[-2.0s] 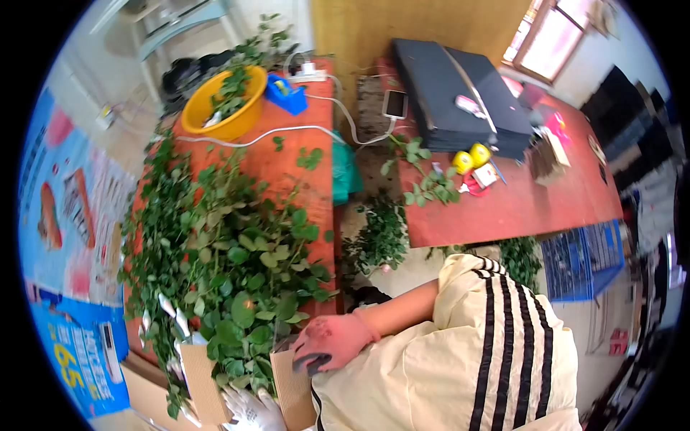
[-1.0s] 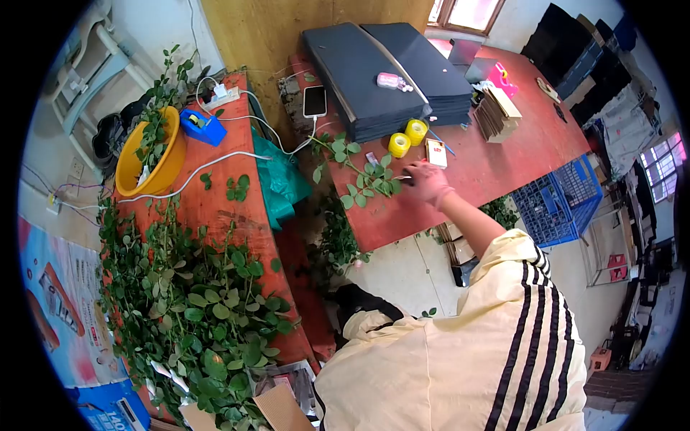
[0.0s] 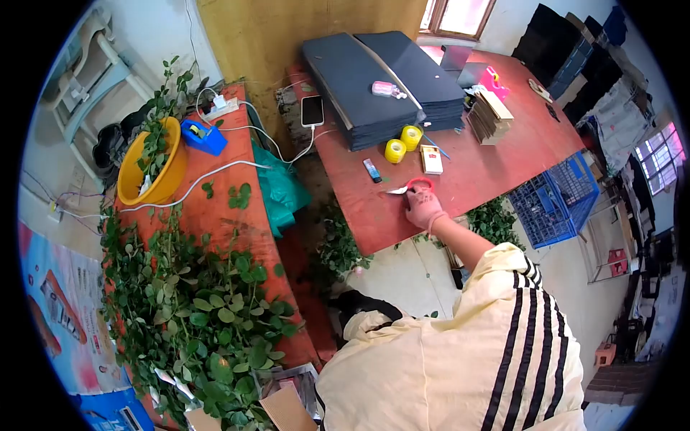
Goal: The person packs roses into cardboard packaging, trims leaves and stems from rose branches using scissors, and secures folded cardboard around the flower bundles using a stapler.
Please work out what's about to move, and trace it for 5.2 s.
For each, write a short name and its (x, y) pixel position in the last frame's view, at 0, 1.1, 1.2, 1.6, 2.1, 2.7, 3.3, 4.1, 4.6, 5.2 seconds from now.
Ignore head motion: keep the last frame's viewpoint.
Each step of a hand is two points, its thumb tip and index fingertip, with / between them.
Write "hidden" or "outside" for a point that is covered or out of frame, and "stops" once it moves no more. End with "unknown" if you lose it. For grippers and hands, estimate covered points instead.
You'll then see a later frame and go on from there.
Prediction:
red-handled scissors: (412, 187) (189, 279) (182, 275) (196, 266) (179, 265) (173, 258) (210, 218) (180, 231) (185, 239) (194, 223)
left hand: (260, 417)/(229, 417) outside outside outside outside outside outside outside outside outside
right hand: (409, 208)/(411, 197) (221, 284)/(217, 281) (213, 281)/(197, 270) (218, 265)/(214, 263) (188, 261)/(196, 268) (186, 259)/(194, 262) (215, 220)/(216, 221) (181, 233)/(193, 240) (188, 247)/(197, 248) (197, 228)/(211, 231)

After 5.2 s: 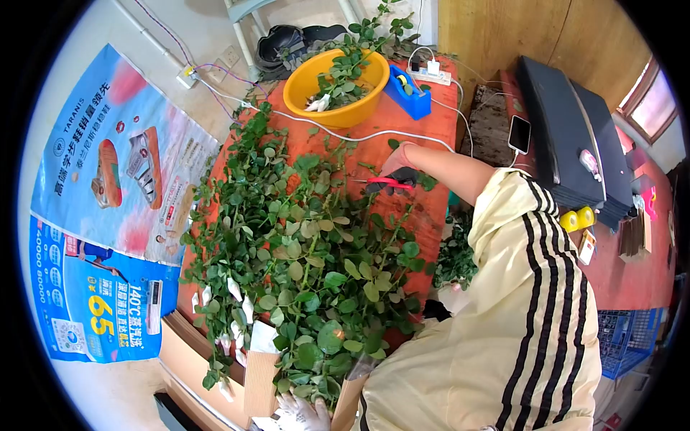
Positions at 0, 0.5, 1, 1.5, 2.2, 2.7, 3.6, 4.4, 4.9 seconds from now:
red-handled scissors: (383, 181) (362, 181) (356, 190) (399, 167) (535, 262) (523, 325) stops
corrugated cardboard wrap: (301, 392) (301, 392) (301, 392) (301, 392) (301, 392) (301, 392) (301, 392) (301, 392) (272, 405)
small cardboard piece: hidden hidden hidden hidden hidden outside outside (322, 408) (315, 382)
left hand: (320, 401)/(293, 392) (319, 402)/(291, 392) (318, 403)/(291, 393) (322, 401)/(290, 391) (317, 399)/(288, 387) outside/(280, 425) outside outside (316, 420)/(297, 411)
right hand: (378, 186)/(388, 195) (359, 184)/(370, 192) (367, 187)/(370, 173) (396, 178)/(410, 176) (535, 264)/(542, 260) (496, 264)/(493, 246) outside (308, 429)/(305, 427) (273, 410)/(254, 398)

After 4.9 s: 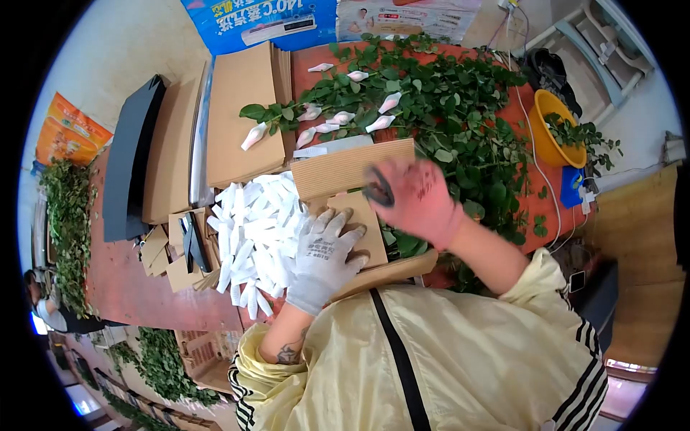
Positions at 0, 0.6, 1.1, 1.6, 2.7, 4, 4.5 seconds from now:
corrugated cardboard wrap: (361, 194) (382, 225) (378, 236) (376, 229) (362, 227) (363, 227) (355, 229)
black stapler: (193, 242) (193, 242) (193, 242) (193, 242) (191, 239) (309, 252) (271, 273)
left hand: (362, 256)/(359, 228) (365, 255)/(362, 208) (355, 246)/(356, 223) (341, 225)/(337, 213) (208, 258)/(181, 254) (301, 283)/(299, 266) (275, 306)/(285, 290)
right hand: (372, 198)/(380, 167) (402, 270)/(398, 245) (462, 271)/(424, 256) (488, 237)/(481, 218) (345, 234)/(354, 220) (345, 234)/(349, 213) (353, 235)/(358, 219)

